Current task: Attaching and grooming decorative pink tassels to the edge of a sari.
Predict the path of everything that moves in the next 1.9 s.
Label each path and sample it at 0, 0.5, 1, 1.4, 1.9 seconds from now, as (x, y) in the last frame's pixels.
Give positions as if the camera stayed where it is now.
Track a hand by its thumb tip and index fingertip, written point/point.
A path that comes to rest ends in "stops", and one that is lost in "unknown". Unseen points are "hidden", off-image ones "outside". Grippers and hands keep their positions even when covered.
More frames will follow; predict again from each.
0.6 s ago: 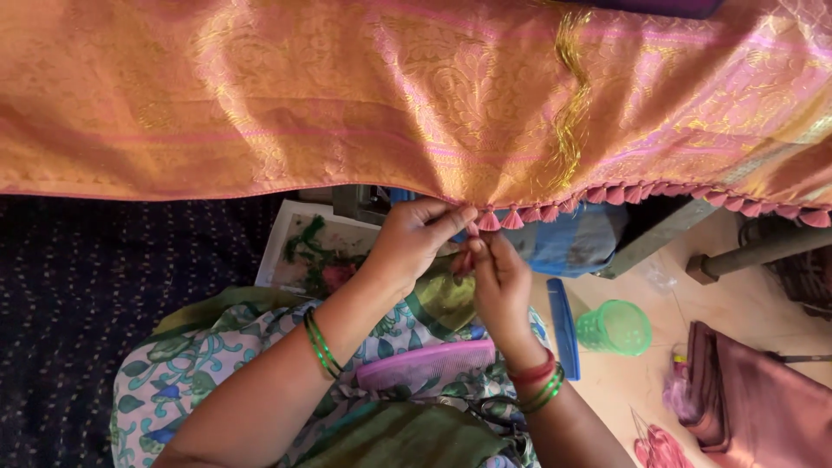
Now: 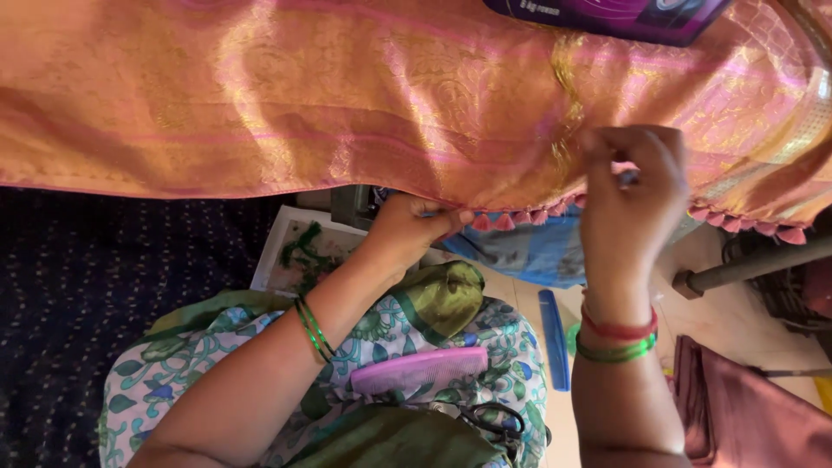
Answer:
pink tassel thread bunch: (465, 221) (478, 241) (464, 239) (466, 251) (468, 229)
single gold thread strand: (572, 149) (480, 230) (453, 221) hidden hidden
left hand: (466, 216)/(470, 215) (476, 219)/(482, 228) (460, 206)/(468, 214) (467, 223)/(477, 229) (469, 212)/(476, 220)
right hand: (584, 146)/(590, 148) (484, 270)/(478, 267) (749, 285)/(731, 294) (472, 267)/(459, 223) (508, 290)/(511, 254)

